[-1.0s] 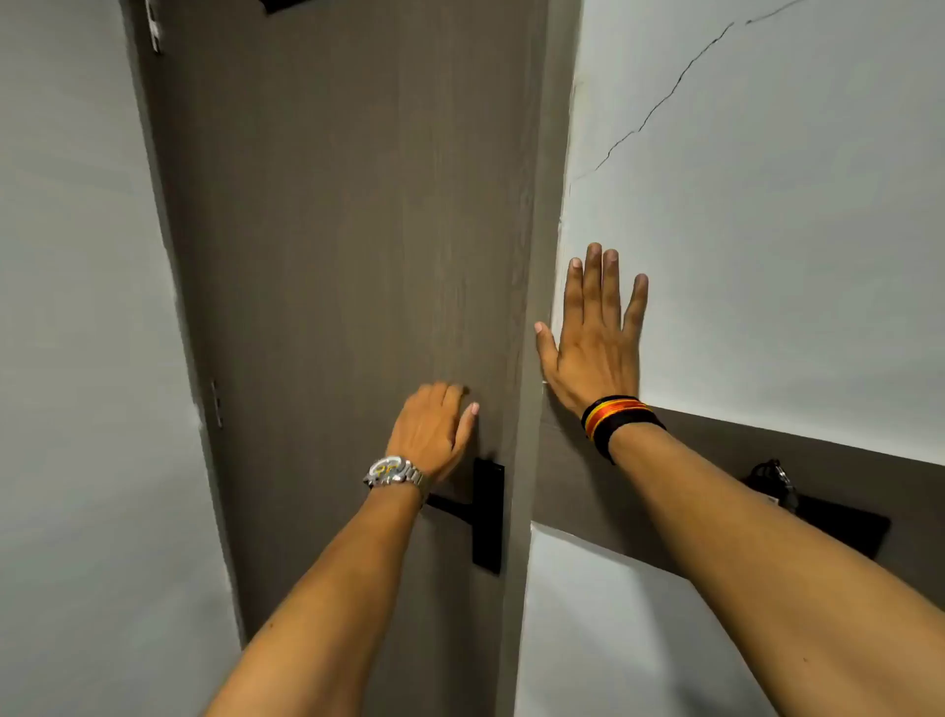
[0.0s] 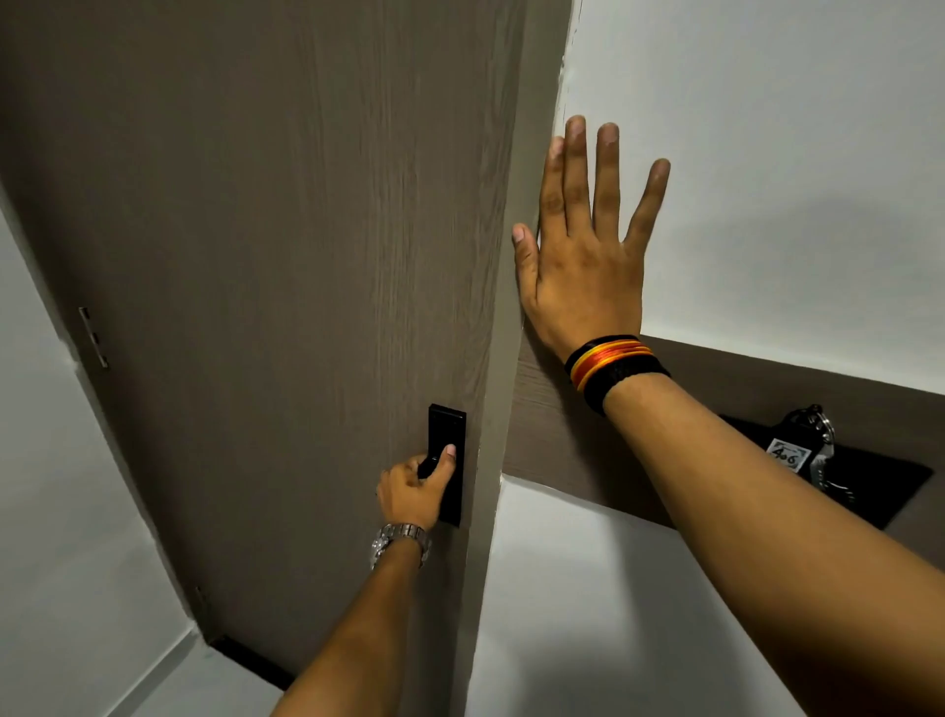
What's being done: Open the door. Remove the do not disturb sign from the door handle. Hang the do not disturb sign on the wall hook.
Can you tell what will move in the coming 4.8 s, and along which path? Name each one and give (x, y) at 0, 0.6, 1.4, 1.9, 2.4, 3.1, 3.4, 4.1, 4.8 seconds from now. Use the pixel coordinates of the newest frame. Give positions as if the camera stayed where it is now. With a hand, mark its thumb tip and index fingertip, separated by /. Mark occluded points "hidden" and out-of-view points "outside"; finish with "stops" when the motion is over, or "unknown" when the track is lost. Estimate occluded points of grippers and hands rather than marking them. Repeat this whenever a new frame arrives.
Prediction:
brown wooden door with black handle: (303, 273) (249, 290) (117, 347) outside outside outside outside (176, 266) (284, 240)
white do not disturb sign: hidden hidden (296, 652) outside outside (194, 553) (275, 400) (605, 227) (656, 237)
left hand: (454, 450)/(438, 486) (405, 510)/(380, 526) (173, 628)/(209, 624) outside outside outside (11, 688)/(79, 659) (266, 564)/(280, 583) (399, 469)/(392, 492)
right hand: (527, 218)/(573, 137) (533, 231)/(566, 147) (318, 675)/(315, 629) outside outside (187, 542)/(184, 515) (277, 436)/(274, 376) (606, 131)/(601, 167) (620, 158)/(642, 178)

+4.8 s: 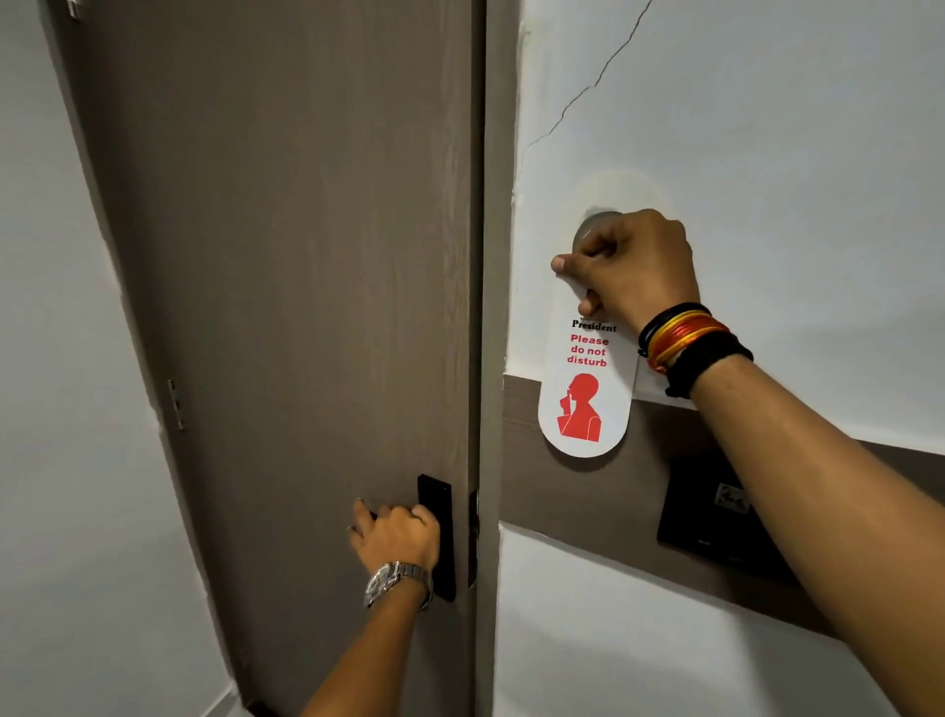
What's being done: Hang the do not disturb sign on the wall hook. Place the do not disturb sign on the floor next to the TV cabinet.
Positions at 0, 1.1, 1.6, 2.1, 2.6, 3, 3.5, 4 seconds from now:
brown wooden door with black handle: (317, 325) (310, 310) (305, 297) (305, 297) (305, 297) (305, 297) hidden hidden
white do not disturb sign: (595, 313) (595, 318) (596, 334) (570, 337) (923, 442) outside hidden outside
left hand: (409, 516)/(405, 540) (431, 497)/(431, 528) (430, 479)/(416, 484) (542, 329)/(542, 339) (853, 447)/(848, 448) outside unknown
right hand: (558, 257)/(577, 270) (557, 255)/(577, 267) (556, 266)/(578, 279) (548, 259)/(557, 268) outside outside unknown

